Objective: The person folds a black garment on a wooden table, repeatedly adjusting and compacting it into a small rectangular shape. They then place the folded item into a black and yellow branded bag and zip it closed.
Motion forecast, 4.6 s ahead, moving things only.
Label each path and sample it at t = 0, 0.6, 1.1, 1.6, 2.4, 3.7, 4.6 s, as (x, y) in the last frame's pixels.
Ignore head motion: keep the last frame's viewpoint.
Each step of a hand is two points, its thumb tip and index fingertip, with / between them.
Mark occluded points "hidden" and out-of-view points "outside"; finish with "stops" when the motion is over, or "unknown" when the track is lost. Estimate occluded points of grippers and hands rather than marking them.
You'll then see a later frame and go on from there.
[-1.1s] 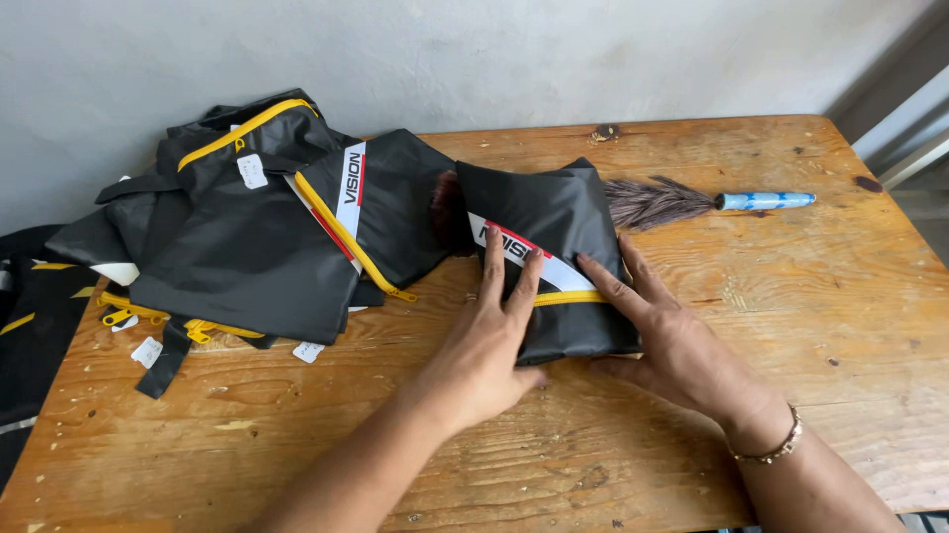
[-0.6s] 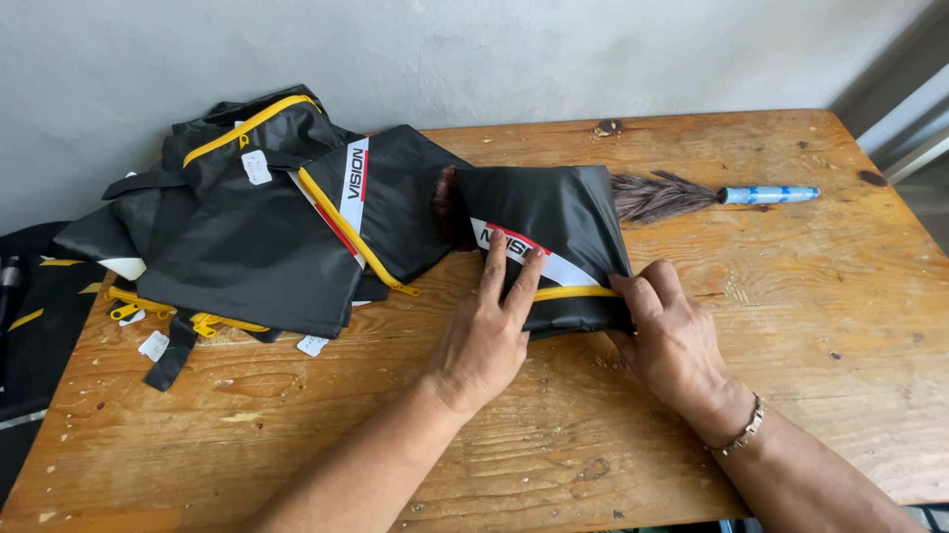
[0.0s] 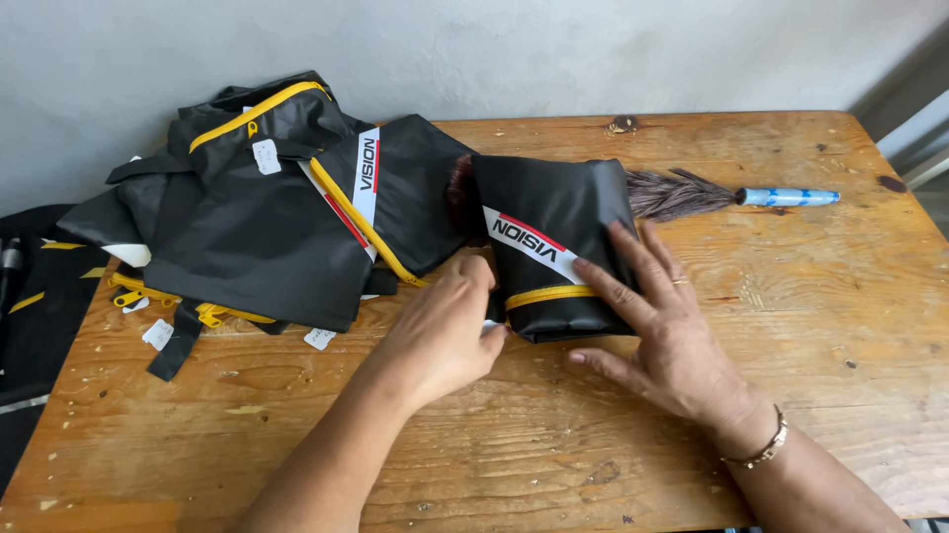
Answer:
stuffed black VISION pouch with yellow zipper: (558, 249) (560, 268) (550, 269) (536, 288) (541, 276) (529, 276) (510, 276)
left hand: (502, 329)/(489, 295) (546, 350)/(526, 332) (545, 365)/(530, 360) (487, 374)/(477, 329) (613, 379)/(627, 294) (511, 352)/(514, 331) (483, 325)/(499, 317)
right hand: (573, 359)/(578, 267) (572, 364)/(588, 300) (565, 348)/(581, 314) (631, 370)/(639, 275) (638, 375)/(648, 370) (556, 386)/(559, 291) (521, 362)/(515, 293)

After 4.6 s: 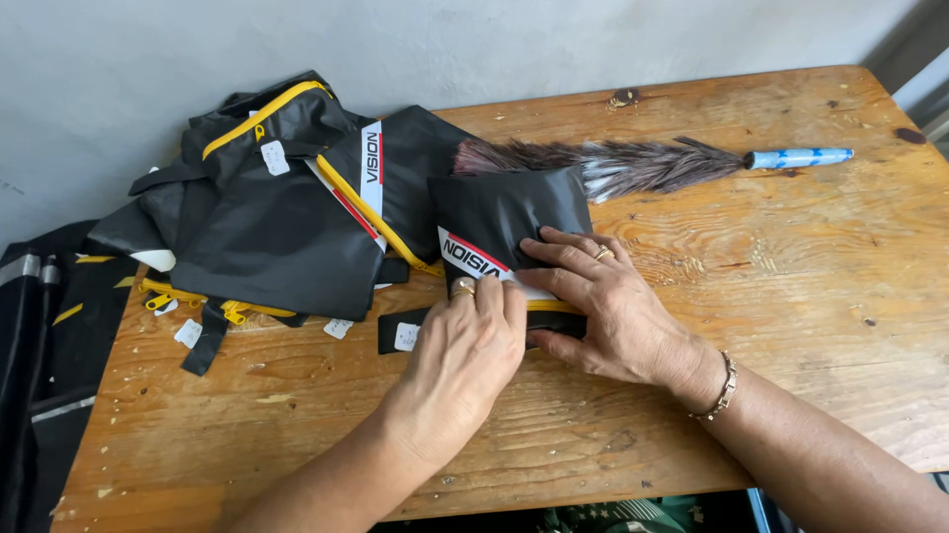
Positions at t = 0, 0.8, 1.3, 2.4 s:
stuffed black VISION pouch with yellow zipper: (513, 258) (505, 264) (488, 270) (504, 274)
left hand: (490, 307)/(505, 298) (526, 358)/(524, 354) (524, 348)/(515, 344) (541, 351)/(497, 262)
right hand: (529, 340)/(518, 274) (543, 303)/(546, 291) (510, 346)/(485, 273) (573, 348)/(559, 227)

